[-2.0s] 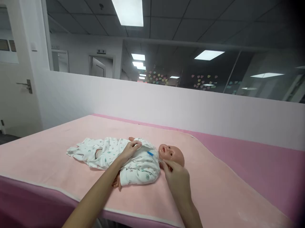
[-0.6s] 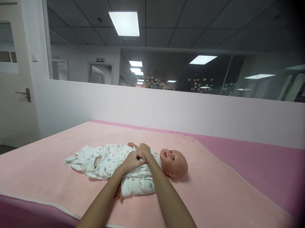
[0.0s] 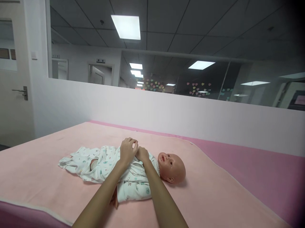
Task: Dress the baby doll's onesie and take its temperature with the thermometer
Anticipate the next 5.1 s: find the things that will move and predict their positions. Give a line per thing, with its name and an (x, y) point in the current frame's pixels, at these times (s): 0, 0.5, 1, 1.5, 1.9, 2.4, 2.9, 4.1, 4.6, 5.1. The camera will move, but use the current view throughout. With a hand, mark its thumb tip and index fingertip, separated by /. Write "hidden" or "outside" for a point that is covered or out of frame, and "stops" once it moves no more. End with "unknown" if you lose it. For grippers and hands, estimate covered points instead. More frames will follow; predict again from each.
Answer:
left hand: (136, 142)/(138, 144) (135, 149)/(131, 153) (135, 149)/(131, 154) (135, 150)/(131, 154) (135, 150)/(130, 154) (135, 150)/(131, 155) (135, 150)/(131, 155) (135, 150)/(132, 154) (134, 151)/(132, 150) (152, 167)/(152, 164)
right hand: (135, 150)/(137, 152) (137, 149)/(137, 150) (146, 153)/(147, 151) (146, 155)/(147, 152) (145, 153)/(146, 148) (176, 150)/(172, 154) (173, 156)/(171, 153) (173, 157)/(168, 155) (175, 154)/(171, 151) (190, 155)/(186, 150)

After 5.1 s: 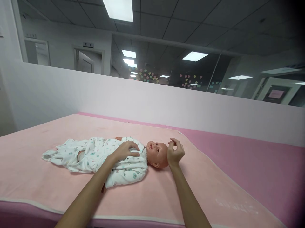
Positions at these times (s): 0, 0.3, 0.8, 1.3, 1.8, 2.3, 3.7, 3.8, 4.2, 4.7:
thermometer with blue end: hidden hidden hidden hidden hidden hidden (160, 164) (164, 178) hidden hidden
left hand: (140, 155)/(140, 152) (135, 140)/(136, 144) (137, 146)/(137, 150) (136, 145)/(137, 149) (136, 144)/(136, 147) (136, 145)/(136, 149) (140, 149)/(140, 149) (141, 149)/(142, 147) (142, 151)/(140, 156) (135, 151)/(139, 152)
right hand: (176, 142)/(173, 139) (146, 147)/(143, 148) (140, 152)/(140, 154) (141, 150)/(140, 152) (142, 149)/(140, 150) (142, 150)/(141, 151) (169, 143)/(164, 137) (163, 149)/(158, 144) (156, 169)/(152, 171) (140, 157)/(135, 148)

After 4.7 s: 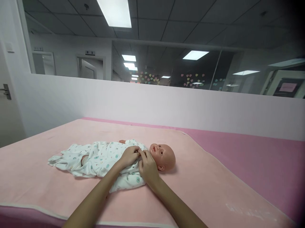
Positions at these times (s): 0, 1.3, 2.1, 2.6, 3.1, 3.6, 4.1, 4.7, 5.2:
left hand: (138, 154)/(142, 155) (141, 153)/(143, 156) (141, 152)/(144, 153) (141, 152)/(140, 152) (142, 156)/(144, 151) (137, 152)/(140, 148) (133, 156)/(134, 152) (132, 151)/(131, 150) (132, 156)/(135, 152)
right hand: (143, 161)/(137, 151) (144, 156)/(141, 153) (143, 155)/(141, 150) (144, 156)/(140, 150) (147, 155)/(143, 154) (140, 158)/(136, 152) (134, 160)/(134, 160) (133, 155)/(131, 155) (134, 154)/(132, 154)

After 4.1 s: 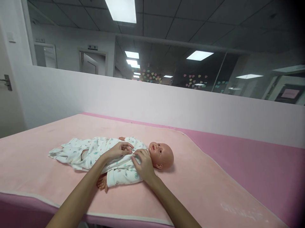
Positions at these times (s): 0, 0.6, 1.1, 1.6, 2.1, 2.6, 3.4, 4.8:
left hand: (132, 153)/(134, 149) (131, 148)/(131, 147) (132, 153)/(134, 149) (131, 152)/(134, 145) (131, 153)/(134, 145) (125, 154)/(127, 151) (121, 155)/(122, 152) (119, 151)/(120, 150)
right hand: (134, 156)/(133, 157) (132, 151)/(131, 152) (134, 151)/(132, 150) (135, 151)/(133, 151) (135, 151)/(133, 151) (133, 151)/(127, 145) (120, 151)/(120, 151) (119, 153)/(118, 152)

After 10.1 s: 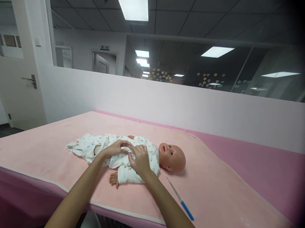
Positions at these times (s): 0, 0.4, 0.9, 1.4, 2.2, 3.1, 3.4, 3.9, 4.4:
left hand: (129, 154)/(134, 148) (129, 153)/(135, 147) (128, 153)/(134, 146) (125, 152)/(132, 147) (128, 151)/(134, 148) (131, 148)/(134, 147) (127, 141)/(125, 144) (124, 138)/(122, 146) (125, 139)/(123, 145)
right hand: (130, 152)/(128, 148) (132, 152)/(127, 147) (131, 152)/(127, 149) (134, 151)/(132, 153) (135, 148)/(134, 151) (134, 150)/(131, 147) (141, 148)/(138, 147) (143, 149)/(139, 147) (145, 148)/(144, 146)

